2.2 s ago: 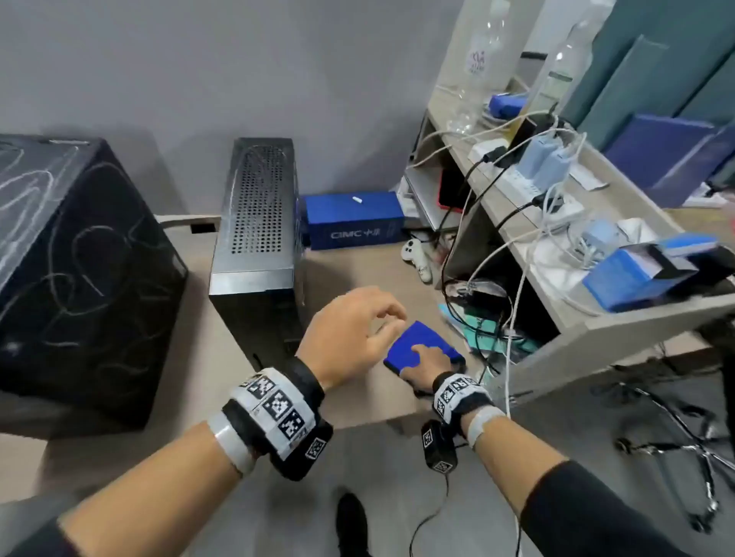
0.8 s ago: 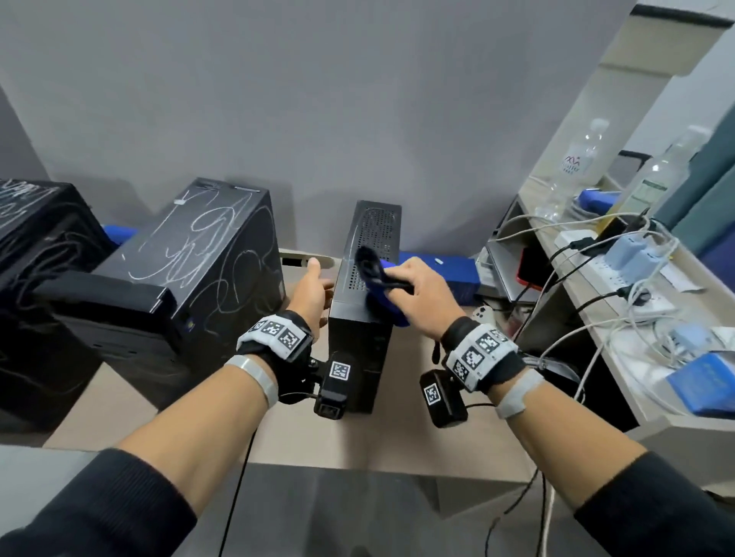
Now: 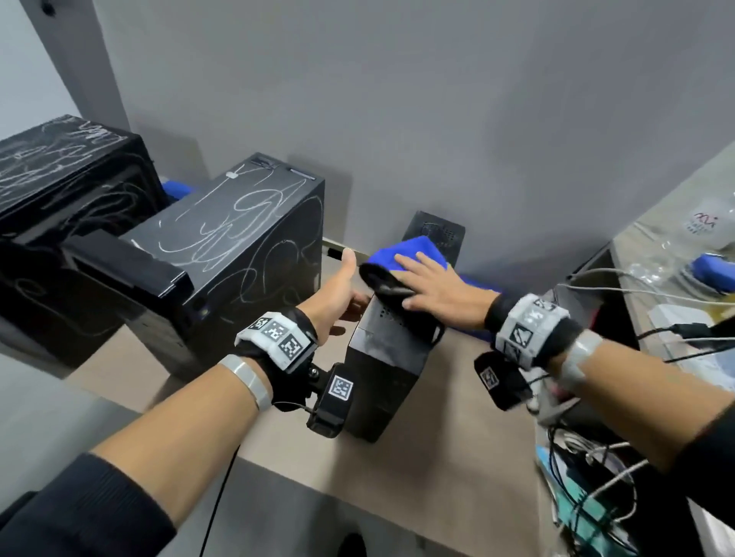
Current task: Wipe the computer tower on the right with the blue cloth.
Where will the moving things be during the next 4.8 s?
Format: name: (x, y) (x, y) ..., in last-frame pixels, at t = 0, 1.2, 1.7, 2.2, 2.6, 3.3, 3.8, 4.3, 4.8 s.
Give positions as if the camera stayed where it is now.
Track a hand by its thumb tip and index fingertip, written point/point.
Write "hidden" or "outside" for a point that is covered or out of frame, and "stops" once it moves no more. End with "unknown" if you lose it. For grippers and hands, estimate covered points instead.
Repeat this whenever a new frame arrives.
blue cloth: (403, 264) (422, 223) (426, 218) (420, 215) (418, 289) (415, 297) (429, 349) (417, 366) (412, 397)
left hand: (352, 242)/(387, 305) (410, 265)/(402, 273) (399, 283)/(400, 260) (395, 289)/(398, 264) (382, 292)/(395, 276) (400, 250)/(413, 287) (407, 301)/(396, 282) (386, 318)/(383, 284) (389, 318)/(389, 283)
right hand: (404, 302)/(390, 270) (415, 247)/(412, 228) (415, 242)/(416, 225) (415, 228)/(414, 218) (403, 346)/(400, 308) (426, 348)/(410, 305) (430, 392)/(436, 365) (409, 373)/(424, 378) (391, 388)/(413, 373)

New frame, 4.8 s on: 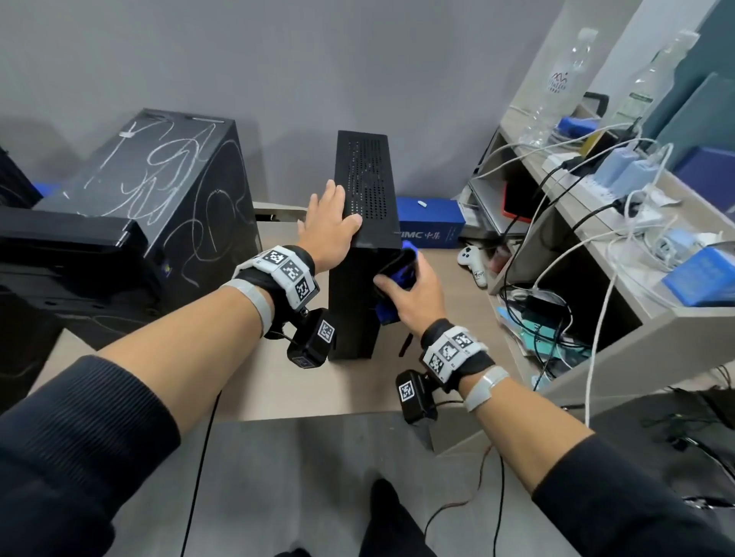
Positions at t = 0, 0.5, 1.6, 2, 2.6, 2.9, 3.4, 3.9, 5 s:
blue cloth: (397, 279) (396, 288) (387, 318) (395, 292) (408, 341) (404, 347) (416, 347) (482, 330) (433, 289)
slim black computer tower: (363, 243) (363, 243) (363, 243) (363, 243) (361, 236) (366, 232) (349, 248) (390, 281) (374, 298)
left hand: (354, 217)/(341, 191) (355, 217)/(341, 188) (353, 215)/(338, 186) (357, 213)/(337, 187) (407, 218)/(342, 172) (403, 214)/(341, 177) (342, 237)/(320, 211) (351, 276)/(342, 280) (278, 296)/(293, 313)
right hand: (377, 279)/(391, 259) (375, 291)/(389, 265) (368, 318)/(381, 300) (373, 300)/(386, 277) (408, 326)/(406, 331) (407, 337)/(406, 342) (422, 339)/(416, 340) (482, 323)/(475, 330) (437, 280)/(429, 278)

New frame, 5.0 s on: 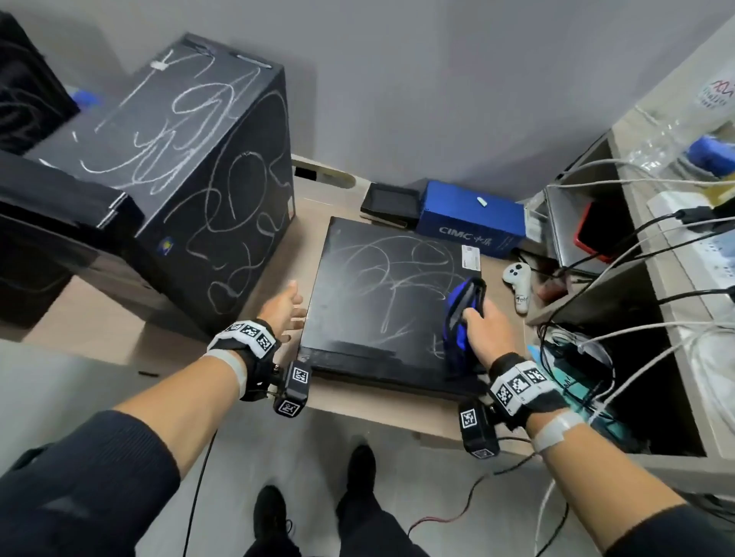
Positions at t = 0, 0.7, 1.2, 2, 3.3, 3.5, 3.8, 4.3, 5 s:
blue cloth: (462, 322) (335, 326) (349, 233) (343, 239) (476, 243) (423, 248) (419, 271) (408, 288) (421, 283)
left hand: (294, 280)/(307, 298) (292, 290)/(317, 301) (292, 273)/(315, 295) (304, 247)/(331, 260) (341, 226)/(326, 239) (338, 224)/(323, 244) (330, 245)/(320, 269) (332, 289)/(327, 272) (327, 300)/(320, 292)
right hand: (470, 313)/(462, 307) (332, 375)/(310, 342) (333, 265)/(330, 238) (327, 261)/(320, 244) (449, 245)/(466, 236) (390, 261)/(403, 242) (403, 294)/(402, 273) (394, 316)/(388, 289) (390, 307)/(397, 277)

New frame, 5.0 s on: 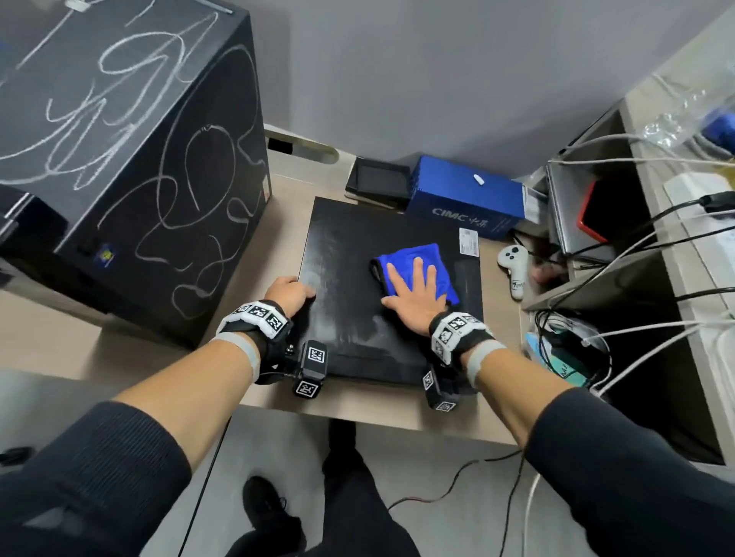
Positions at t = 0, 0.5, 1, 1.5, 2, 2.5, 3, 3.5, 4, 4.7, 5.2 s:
blue cloth: (416, 273) (405, 328) (423, 339) (464, 261) (469, 324) (377, 362) (354, 359) (439, 377) (380, 365) (492, 331) (430, 321)
left hand: (312, 294)/(303, 284) (305, 303)/(304, 306) (322, 277)/(294, 281) (346, 281)/(291, 273) (343, 278)/(297, 273) (323, 280)/(295, 286) (300, 272)/(284, 282) (304, 267)/(299, 286) (301, 265)/(292, 276) (307, 256)/(287, 271) (320, 227)/(293, 238)
right hand: (383, 300)/(388, 267) (381, 363)/(379, 323) (403, 372)/(398, 335) (436, 282)/(445, 255) (445, 350)/(454, 315) (337, 406)/(351, 354) (362, 393)/(353, 351) (445, 406)/(439, 369) (385, 396)/(381, 358) (504, 343)/(504, 312) (405, 356)/(401, 314)

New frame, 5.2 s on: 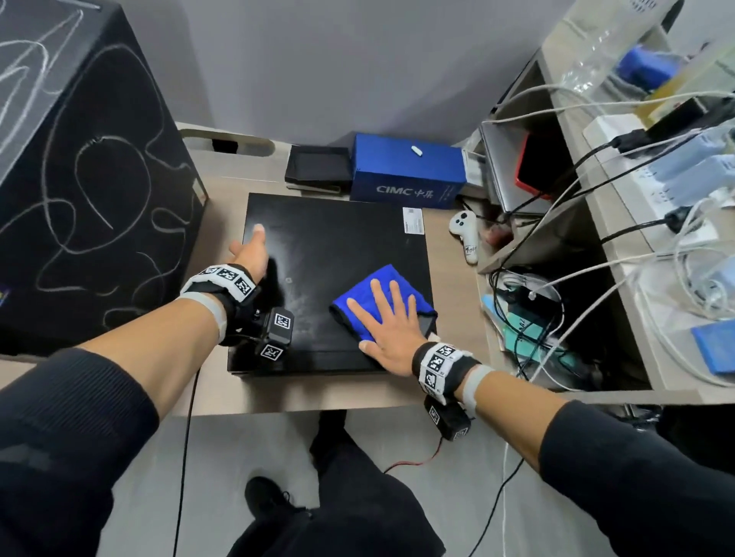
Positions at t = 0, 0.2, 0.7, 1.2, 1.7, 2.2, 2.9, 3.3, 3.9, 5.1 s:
blue cloth: (382, 302) (397, 271) (341, 210) (342, 267) (323, 281) (277, 206) (396, 274) (408, 322) (429, 319) (469, 310)
slim black computer tower: (335, 285) (335, 285) (335, 285) (335, 285) (335, 285) (335, 285) (335, 285) (335, 285) (343, 281) (429, 253)
left hand: (257, 226)/(235, 241) (254, 205)/(233, 232) (236, 211)/(260, 247) (237, 247)/(244, 255) (254, 240)/(257, 261) (231, 228)/(255, 252) (241, 262)/(241, 284) (236, 316)/(235, 325) (233, 299)/(240, 305) (398, 250)/(439, 260)
right hand: (363, 341)/(353, 300) (382, 309)/(371, 272) (319, 243)/(314, 206) (337, 307)/(315, 273) (321, 325)/(299, 288) (257, 235)/(246, 201) (360, 301)/(373, 260) (378, 350)/(411, 310) (404, 336)/(443, 307) (463, 320)/(456, 315)

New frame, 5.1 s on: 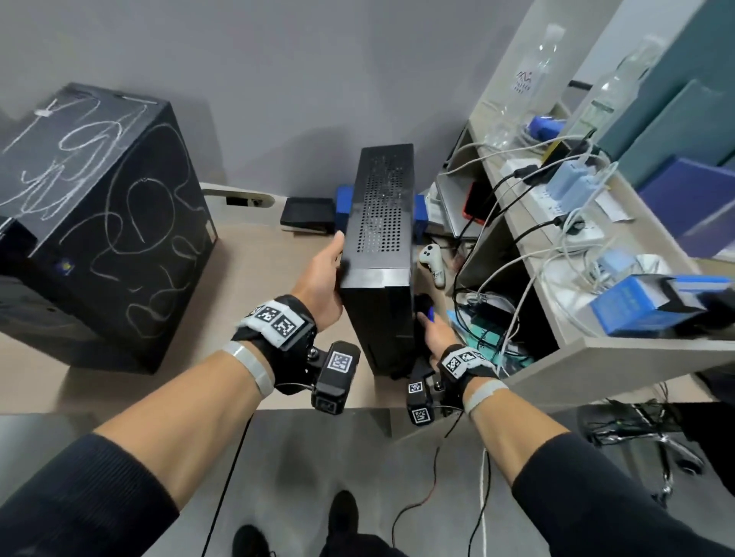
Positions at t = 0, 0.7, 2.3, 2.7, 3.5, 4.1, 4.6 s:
blue cloth: (425, 310) (407, 275) (341, 245) (308, 265) (370, 248) (361, 222) (360, 194)
left hand: (344, 236)/(374, 244) (339, 245)/(342, 223) (309, 194)/(350, 230) (286, 203)/(328, 236) (376, 253)/(371, 214) (368, 230)/(347, 185) (369, 202)/(340, 171)
right hand: (420, 317)/(416, 317) (398, 290)/(387, 283) (342, 267)/(325, 238) (313, 256)/(316, 220) (410, 248)/(405, 250) (400, 229)/(395, 241) (367, 216)/(390, 232)

